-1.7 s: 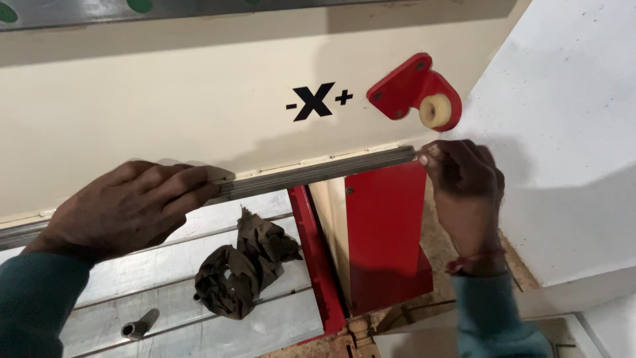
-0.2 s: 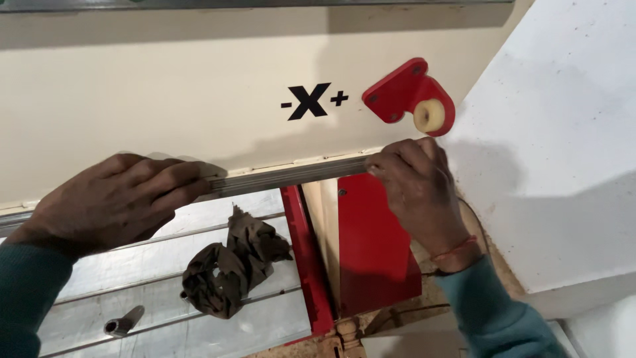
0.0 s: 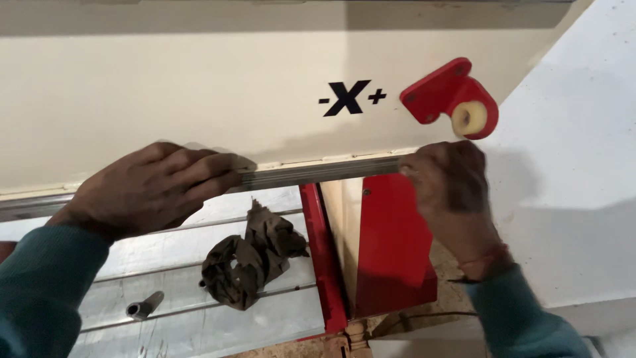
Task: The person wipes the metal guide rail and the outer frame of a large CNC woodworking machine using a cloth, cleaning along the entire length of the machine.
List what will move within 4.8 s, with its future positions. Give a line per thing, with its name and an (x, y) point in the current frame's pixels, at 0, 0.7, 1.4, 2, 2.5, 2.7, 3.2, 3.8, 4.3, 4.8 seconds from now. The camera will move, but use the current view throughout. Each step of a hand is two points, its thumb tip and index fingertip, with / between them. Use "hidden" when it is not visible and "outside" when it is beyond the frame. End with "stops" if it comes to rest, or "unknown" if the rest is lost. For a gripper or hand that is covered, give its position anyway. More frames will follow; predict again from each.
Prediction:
left hand: (196, 194)/(236, 172) (192, 191)/(236, 171) (183, 191)/(228, 172) (191, 195)/(232, 173) (195, 189)/(236, 168) (193, 191)/(233, 167) (197, 186)/(229, 163) (196, 177)/(231, 158) (192, 181)/(231, 159) (190, 183)/(229, 161)
right hand: (406, 172)/(407, 167) (403, 174)/(403, 169) (433, 168)/(435, 159) (424, 163)/(421, 157) (384, 176)/(366, 168) (380, 168)/(365, 160) (371, 176)/(369, 166) (336, 185)/(321, 175) (296, 182)/(284, 174) (309, 178)/(293, 167)

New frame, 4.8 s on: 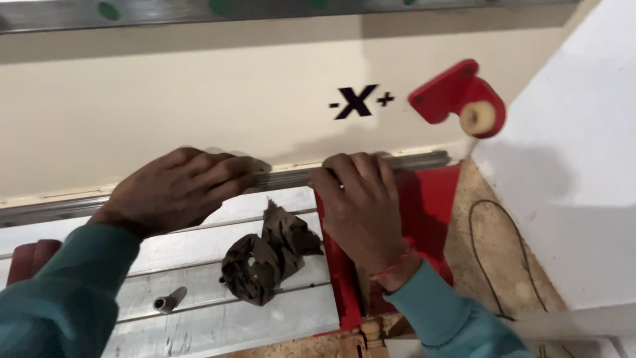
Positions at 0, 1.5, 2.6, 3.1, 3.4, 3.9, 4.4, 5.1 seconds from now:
small folded brown sandpaper piece: hidden hidden hidden (460, 200) (452, 179) (441, 185) (353, 193) (398, 186)
right hand: (341, 182)/(327, 173) (333, 184)/(324, 174) (377, 180)/(365, 172) (468, 174)/(488, 162) (459, 159)/(475, 152) (451, 159)/(463, 169) (358, 182)/(376, 178) (409, 169)/(421, 179)

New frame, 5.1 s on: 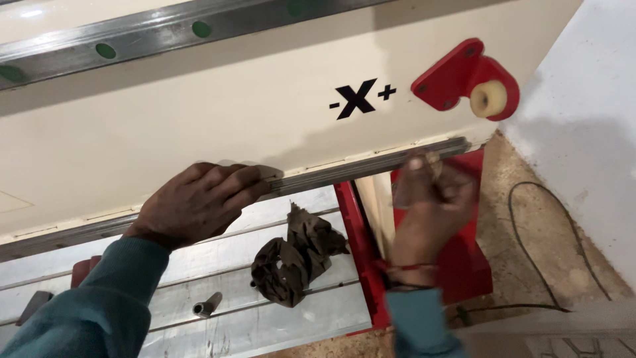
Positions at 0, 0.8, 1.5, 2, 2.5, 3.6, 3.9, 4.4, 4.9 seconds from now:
small folded brown sandpaper piece: (407, 181) (335, 203) (364, 182) (331, 197) (406, 186) (412, 181) (422, 181) stops
left hand: (240, 205)/(262, 181) (258, 214)/(280, 182) (246, 220)/(265, 172) (263, 208)/(281, 169) (249, 220)/(288, 168) (295, 218)/(337, 161) (297, 217)/(338, 162) (293, 215)/(332, 158) (292, 212)/(334, 158)
right hand: (418, 162)/(433, 172) (351, 200)/(350, 191) (380, 179)/(369, 168) (362, 184)/(353, 173) (429, 179)/(409, 177) (431, 167)/(414, 180) (438, 167)/(421, 188) (441, 160)/(427, 177) (436, 160)/(422, 178)

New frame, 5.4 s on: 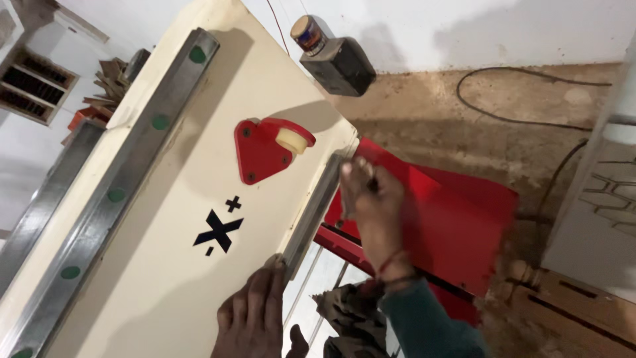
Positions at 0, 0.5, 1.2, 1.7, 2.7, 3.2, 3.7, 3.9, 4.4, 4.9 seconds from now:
small folded brown sandpaper piece: (346, 194) (337, 212) (333, 205) (330, 220) (341, 201) (344, 199) (345, 208) (343, 214) (341, 213) (340, 209)
right hand: (348, 171)/(352, 194) (342, 178)/(344, 200) (335, 178)/(334, 198) (335, 185)/(334, 204) (347, 177)/(351, 207) (351, 175)/(344, 192) stops

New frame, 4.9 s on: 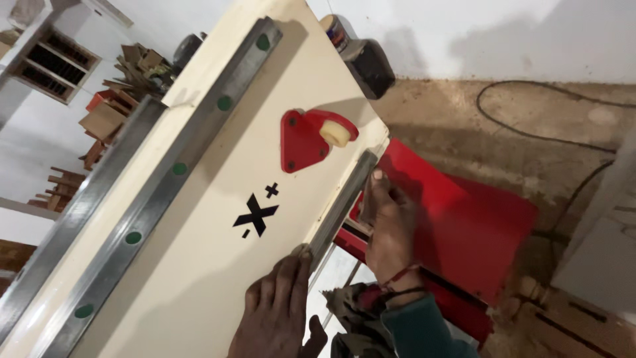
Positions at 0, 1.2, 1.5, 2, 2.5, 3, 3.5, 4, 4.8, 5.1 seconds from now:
small folded brown sandpaper piece: (369, 200) (368, 200) (362, 210) (367, 200) (339, 248) (346, 237) (355, 218) (352, 234) (345, 242) (346, 240)
right hand: (381, 168)/(374, 188) (381, 168)/(376, 192) (373, 176)/(378, 193) (374, 177)/(376, 194) (350, 219)/(350, 221) (353, 217)/(354, 222) (364, 202)/(357, 210) (359, 207)/(354, 217) (355, 209)/(353, 216) (355, 206)/(356, 211)

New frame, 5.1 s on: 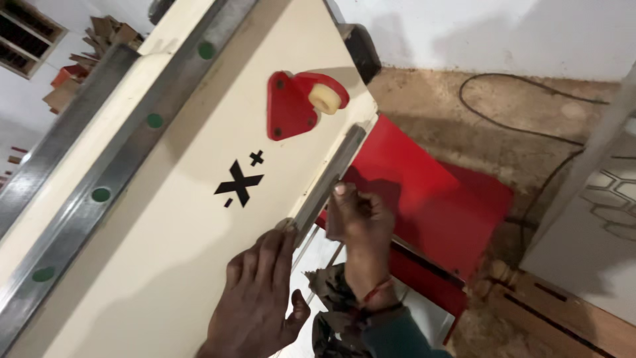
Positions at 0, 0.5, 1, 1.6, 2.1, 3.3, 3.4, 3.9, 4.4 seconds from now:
small folded brown sandpaper piece: (335, 216) (359, 173) (347, 194) (350, 188) (351, 183) (329, 209) (348, 178) (322, 232) (335, 201)
right hand: (345, 181)/(345, 187) (370, 154)/(364, 171) (356, 160)/(355, 173) (361, 151)/(362, 173) (356, 157)/(360, 179) (337, 184)/(343, 189) (352, 159)/(355, 172) (334, 196)/(334, 203) (341, 188)/(337, 196)

